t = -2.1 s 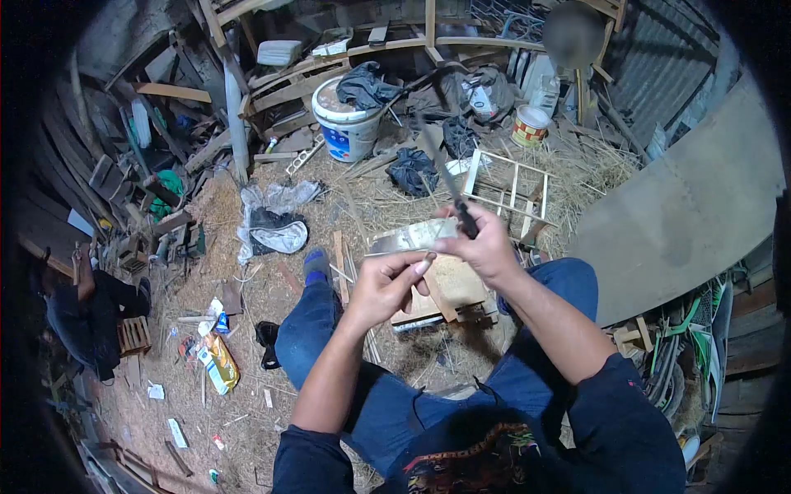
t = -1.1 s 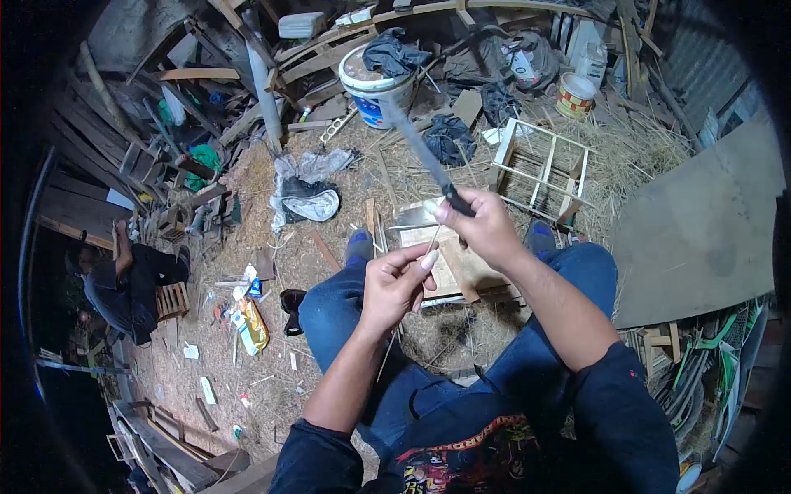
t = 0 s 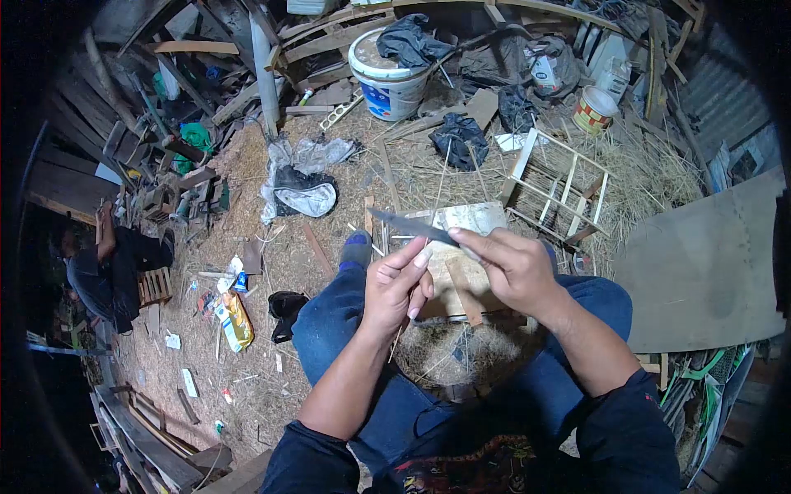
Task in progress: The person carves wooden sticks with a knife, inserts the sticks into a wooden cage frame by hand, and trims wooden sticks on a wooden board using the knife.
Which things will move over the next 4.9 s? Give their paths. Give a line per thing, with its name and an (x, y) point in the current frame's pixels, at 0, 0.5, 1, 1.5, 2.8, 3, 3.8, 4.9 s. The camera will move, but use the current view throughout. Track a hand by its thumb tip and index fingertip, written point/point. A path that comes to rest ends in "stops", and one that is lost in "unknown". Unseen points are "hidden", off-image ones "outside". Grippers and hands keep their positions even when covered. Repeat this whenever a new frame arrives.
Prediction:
black-handled knife: (433, 233) (433, 219) (434, 214) (429, 223) (443, 207) (482, 183) (433, 227) (429, 220)
thin bamboo stick: (426, 241) (418, 248) (420, 248) (418, 251) (424, 253) (453, 257) (429, 265) (415, 284)
left hand: (421, 257)/(427, 232) (413, 262)/(420, 234) (414, 260)/(420, 234) (412, 261)/(418, 232) (419, 260)/(425, 235) (445, 272)/(452, 250) (427, 266)/(436, 238) (421, 266)/(435, 241)
right hand: (480, 253)/(457, 226) (484, 245)/(454, 218) (479, 248)/(456, 217) (478, 253)/(452, 222) (469, 244)/(462, 208) (466, 225)/(465, 223) (471, 254)/(451, 221) (475, 249)/(448, 216)

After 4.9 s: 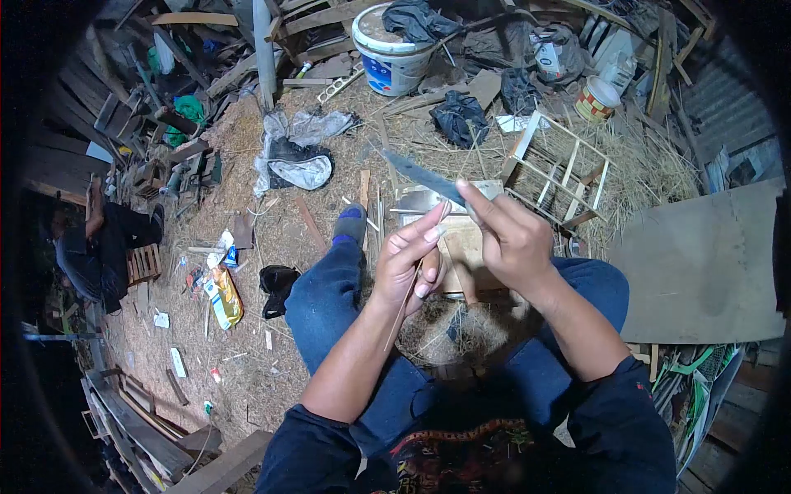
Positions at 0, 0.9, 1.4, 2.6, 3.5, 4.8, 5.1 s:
black-handled knife: (440, 186) (434, 198) (438, 186) (440, 184) (566, 184) (617, 198) (618, 193)
thin bamboo stick: (423, 253) (427, 245) (422, 250) (425, 246) (505, 227) (563, 176) (562, 182)
left hand: (430, 234)/(444, 209) (427, 232)/(436, 205) (425, 231)/(438, 206) (429, 235)/(442, 208) (472, 263)/(479, 248) (525, 153)/(520, 148) (528, 174)/(524, 153)
right hand: (486, 219)/(461, 182) (483, 230)/(454, 192) (482, 227)/(450, 190) (487, 221)/(464, 180) (542, 166)/(540, 180) (607, 203)/(605, 211) (608, 198)/(607, 206)

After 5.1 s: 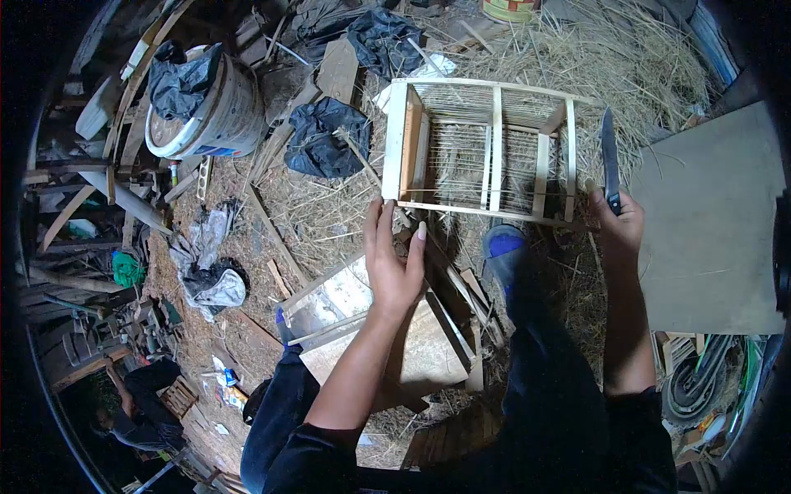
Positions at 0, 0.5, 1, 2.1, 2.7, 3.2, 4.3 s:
black-handled knife: (611, 170) (597, 172) (584, 177) (569, 208) (572, 207) (573, 207) (591, 315)
thin bamboo stick: (494, 193) (493, 197) (503, 205) (519, 206) (519, 205) (519, 206) (528, 372)
left hand: (416, 231)/(390, 201) (425, 231)/(394, 195) (422, 228)/(397, 194) (422, 226)/(402, 192) (421, 228)/(400, 193) (422, 229)/(400, 192) (514, 414)/(515, 379)
right hand: (593, 191)/(593, 205) (585, 194)/(584, 200) (580, 208)/(588, 204) (579, 224)/(583, 219) (573, 226)/(577, 224) (576, 227)/(577, 222) (571, 355)/(567, 321)

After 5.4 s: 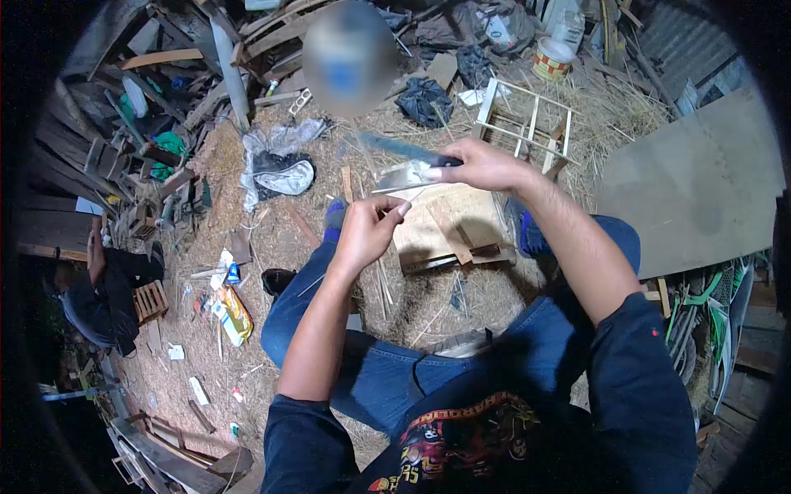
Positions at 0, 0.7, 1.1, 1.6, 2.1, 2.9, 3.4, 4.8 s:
black-handled knife: (414, 152) (416, 241) (410, 249) stops
thin bamboo stick: (377, 225) (365, 275) (365, 275) (365, 276) (358, 278) (361, 277) stops
left hand: (406, 207)/(403, 209) (401, 243)/(396, 250) (403, 245)/(398, 255) (401, 247)/(397, 255) (396, 247)/(389, 255) stops
right hand: (432, 179)/(439, 178) (426, 259)/(432, 256) (418, 263)/(424, 264) (423, 270)/(425, 266) stops

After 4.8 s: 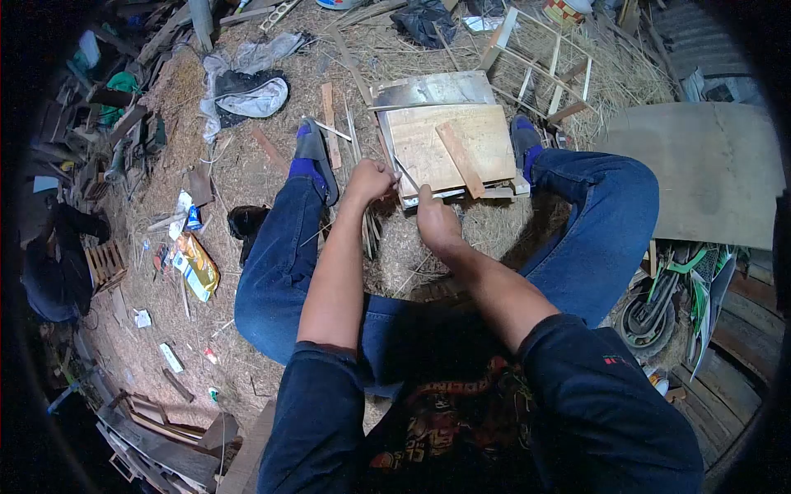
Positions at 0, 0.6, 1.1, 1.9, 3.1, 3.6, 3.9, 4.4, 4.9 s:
black-handled knife: (412, 182) (411, 182) (411, 182) (410, 181) (428, 193) (512, 87) (539, 66) (617, 71) (554, 50)
thin bamboo stick: (358, 206) (359, 207) (358, 206) (359, 206) (352, 196) (469, 136) (507, 136) (544, 116) (469, 60)
left hand: (396, 176)/(392, 184) (396, 175)/(392, 183) (395, 175)/(391, 182) (396, 175)/(392, 182) (389, 170)/(377, 175) (471, 132)/(463, 127) (514, 131)/(505, 126) (476, 159)/(466, 161) (369, 43)/(376, 52)
right hand: (425, 205)/(428, 200) (423, 204)/(426, 198) (423, 206)/(427, 201) (423, 205)/(426, 200) (448, 212)/(448, 206) (503, 112)/(491, 123) (523, 100)/(521, 113) (598, 73)/(594, 97) (537, 61)/(537, 73)

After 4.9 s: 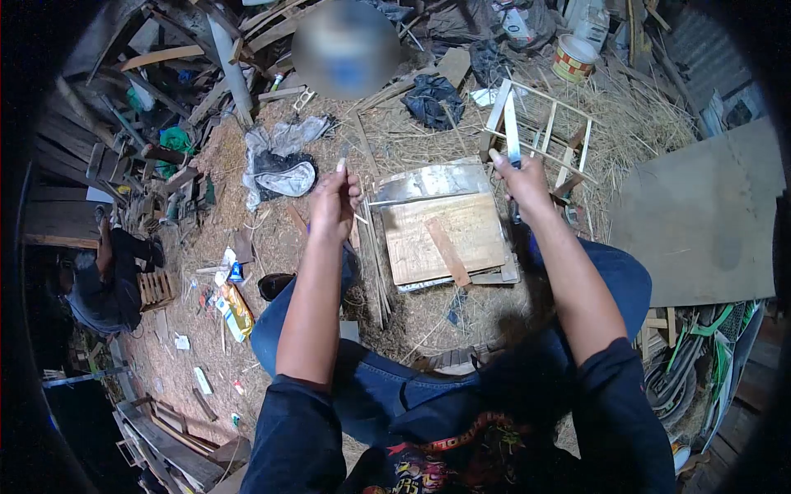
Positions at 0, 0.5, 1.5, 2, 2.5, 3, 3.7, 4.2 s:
black-handled knife: (513, 138) (471, 154) (461, 167) (444, 150) (438, 123) (439, 113) (446, 229) (463, 248)
thin bamboo stick: (420, 173) (421, 188) (424, 193) stops
flat narrow dark file: (405, 200) (409, 201) (364, 190) (369, 208) (370, 205) (370, 206) (379, 221) (380, 227)
left hand: (340, 166)/(346, 173) (374, 202)/(376, 204) (320, 201)/(319, 191) (330, 212)/(328, 202) (344, 212)/(340, 203) (347, 211)/(342, 201) (358, 210)/(350, 205) (350, 205)/(345, 195)
right hand: (494, 156)/(498, 168) (467, 171)/(475, 179) (460, 180)/(471, 179) (439, 165)/(453, 153) (427, 141)/(446, 136) (428, 133)/(434, 133) (438, 259)/(454, 250) (460, 270)/(473, 262)

